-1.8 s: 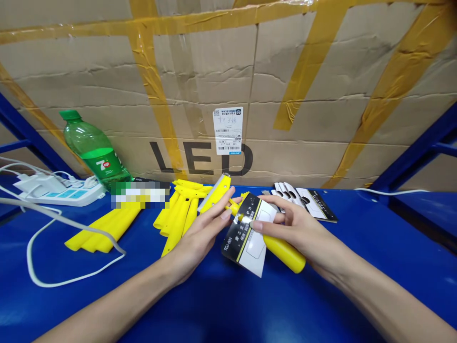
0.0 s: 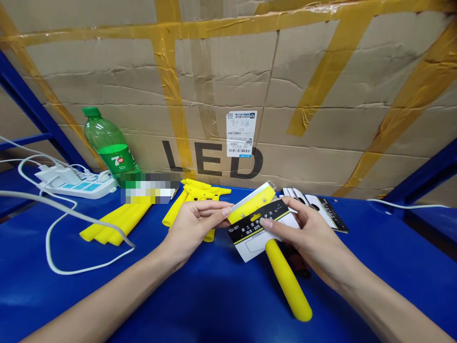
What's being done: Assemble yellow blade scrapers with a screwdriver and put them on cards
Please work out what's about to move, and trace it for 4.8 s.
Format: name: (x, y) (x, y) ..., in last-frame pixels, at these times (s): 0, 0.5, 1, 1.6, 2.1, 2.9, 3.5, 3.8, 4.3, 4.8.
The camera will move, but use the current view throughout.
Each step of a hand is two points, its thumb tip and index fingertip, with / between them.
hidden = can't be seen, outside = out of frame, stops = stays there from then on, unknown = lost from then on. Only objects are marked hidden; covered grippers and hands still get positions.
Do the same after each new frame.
assembled yellow blade scraper: (276, 254) (281, 258) (229, 236) (150, 205) (129, 218) (136, 219) (142, 220) stops
black and white packaging card: (263, 230) (256, 220) (246, 190) (201, 170) (166, 186) (159, 187) stops
left hand: (235, 209)/(236, 204) (233, 203)/(239, 206) (251, 220)/(243, 215) (181, 195)/(182, 180) (150, 208)/(142, 200) (172, 201)/(168, 206) (212, 209)/(206, 203) (228, 211)/(210, 211) (196, 207)/(200, 195) (198, 206)/(201, 189)
right hand: (259, 224)/(262, 208) (256, 207)/(264, 189) (253, 174)/(272, 173) (199, 165)/(200, 162) (164, 180)/(162, 181) (208, 192)/(201, 191) (264, 207)/(278, 227) (261, 201)/(273, 228) (257, 198)/(271, 228) (256, 197)/(268, 229)

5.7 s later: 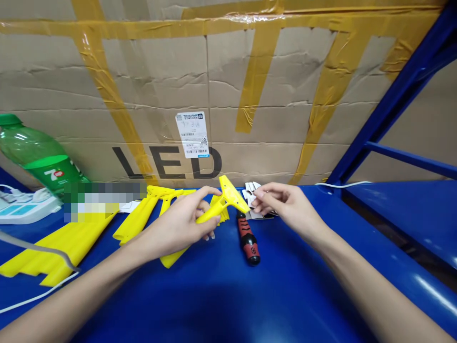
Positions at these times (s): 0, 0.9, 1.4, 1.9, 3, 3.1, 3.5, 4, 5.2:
yellow scraper handle: (200, 223) (171, 239) (176, 246) stops
left hand: (221, 219)/(222, 198) (194, 222)/(195, 206) (200, 232)/(199, 215) (202, 233)/(201, 215) (204, 236)/(204, 216) stops
right hand: (254, 194)/(255, 197) (244, 195)/(237, 193) (243, 199)/(238, 194) (243, 201)/(239, 194) (241, 202)/(239, 191) (240, 203)/(238, 191) (243, 199)/(240, 193) (238, 206)/(239, 196) (241, 205)/(238, 194)

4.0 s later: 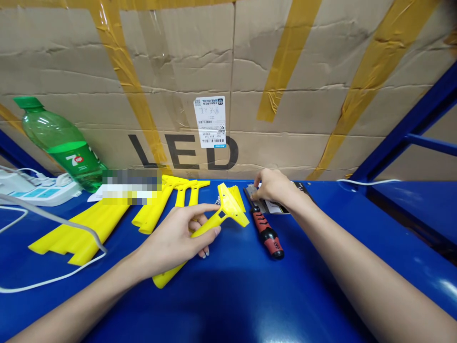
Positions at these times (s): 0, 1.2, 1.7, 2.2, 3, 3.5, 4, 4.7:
yellow scraper handle: (197, 236) (197, 236) (198, 236) (193, 230) (187, 233) (188, 231) (190, 232) (186, 232)
steel scraper blade: hidden (259, 200) (257, 194) (246, 192) (249, 213) (240, 212) (237, 213) (234, 218)
left hand: (224, 228)/(221, 210) (225, 229)/(221, 210) (224, 229)/(221, 210) (218, 225)/(218, 206) (204, 236)/(215, 216) stops
right hand: (254, 199)/(255, 189) (258, 198)/(254, 187) (259, 194)/(256, 190) (242, 197)/(247, 191) (235, 212)/(250, 215) (233, 212)/(241, 199) (227, 211)/(238, 203) (235, 197)/(243, 196)

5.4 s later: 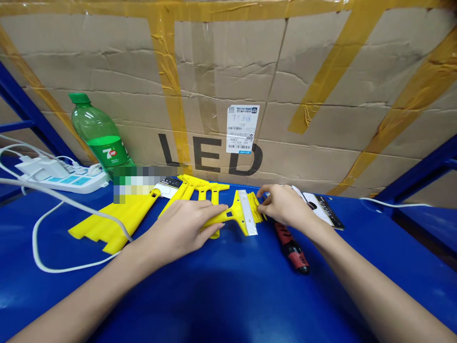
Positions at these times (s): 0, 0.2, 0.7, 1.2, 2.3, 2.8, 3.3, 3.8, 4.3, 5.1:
yellow scraper handle: (204, 222) (205, 224) (211, 225) (223, 234) (219, 234) (222, 234) (224, 234) (229, 234) stops
steel scraper blade: (248, 212) (249, 216) (256, 218) (269, 231) (266, 231) (271, 228) (275, 231) stops
yellow plastic clamp plate: (259, 206) (260, 203) (274, 187) (340, 205) (261, 224) (263, 227) (267, 229) (274, 232) stops
left hand: (222, 223)/(227, 210) (224, 226)/(229, 213) (228, 229)/(234, 214) (238, 241)/(246, 224) (237, 239)/(245, 222) (238, 239)/(248, 223) (239, 238)/(259, 228) (240, 240)/(264, 230) (234, 239)/(261, 231) (225, 235)/(263, 236)
right hand: (264, 207)/(258, 200) (266, 205)/(259, 194) (274, 194)/(275, 186) (317, 206)/(336, 215) (264, 237)/(267, 214) (262, 237)/(273, 216) (264, 242)/(266, 210) (268, 236)/(279, 233) (271, 234)/(276, 235) (267, 234)/(278, 234)

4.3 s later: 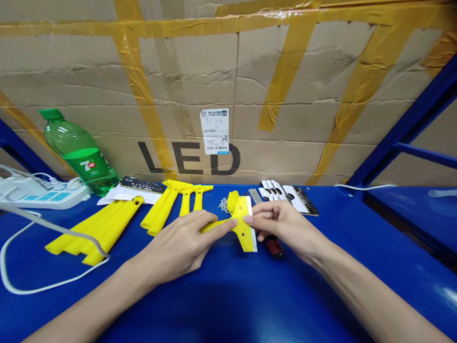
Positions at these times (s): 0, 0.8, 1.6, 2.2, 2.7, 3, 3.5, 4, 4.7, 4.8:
yellow scraper handle: (205, 231) (204, 230) (173, 212) (167, 221) (167, 222) (171, 223) (167, 220) (167, 222) stops
steel scraper blade: (251, 224) (249, 223) (215, 202) (204, 211) (206, 213) (210, 217) (205, 211) stops
yellow plastic clamp plate: (245, 224) (243, 223) (209, 203) (199, 212) (200, 214) stops
small silver screw: hidden hidden hidden (218, 205) (214, 202) (200, 202) stops
small silver screw: hidden hidden hidden hidden hidden hidden hidden (217, 207) (204, 213) (199, 221)
left hand: (211, 234)/(235, 224) (201, 232)/(236, 228) (175, 216)/(204, 206) (169, 223)/(196, 214) (170, 223)/(196, 217) (172, 224)/(200, 218) (171, 223)/(196, 217) (171, 223)/(196, 216) stops
right hand: (238, 224)/(247, 226) (235, 225)/(248, 224) (233, 191)/(234, 189) (227, 204)/(222, 206) (221, 203)/(219, 201) (207, 199)/(216, 208) (226, 200)/(228, 201) (227, 208)/(224, 209) (211, 209)/(220, 216) (207, 216)/(214, 229)

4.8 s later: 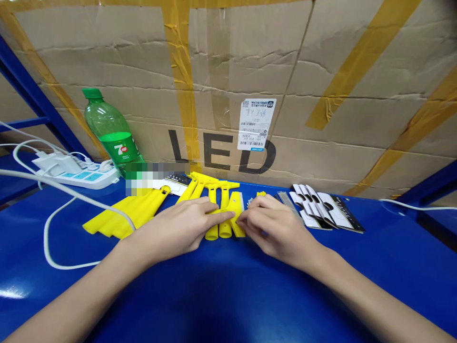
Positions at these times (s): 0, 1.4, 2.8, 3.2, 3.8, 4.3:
yellow scraper handle: (202, 219) (226, 222) (215, 243) (234, 247) (236, 259) (228, 250)
steel scraper blade: (242, 212) (267, 218) (249, 192) (268, 196) (277, 199) (260, 191)
yellow plastic clamp plate: (236, 214) (260, 218) (245, 197) (264, 201) (272, 208) (256, 199)
small silver screw: (235, 201) hidden hidden (258, 197) (254, 195) (250, 194)
small silver screw: (238, 223) hidden (264, 218) (292, 214) (280, 223) (267, 208)
left hand: (205, 221)/(233, 216) (225, 231)/(258, 232) (242, 214)/(236, 193) (257, 219)/(248, 195) (265, 234)/(258, 209) (249, 219)/(241, 195)
right hand: (247, 219)/(256, 234) (259, 216)/(281, 201) (273, 222)/(268, 228) (299, 218)/(288, 219) (281, 224)/(284, 220) (280, 212)/(283, 203)

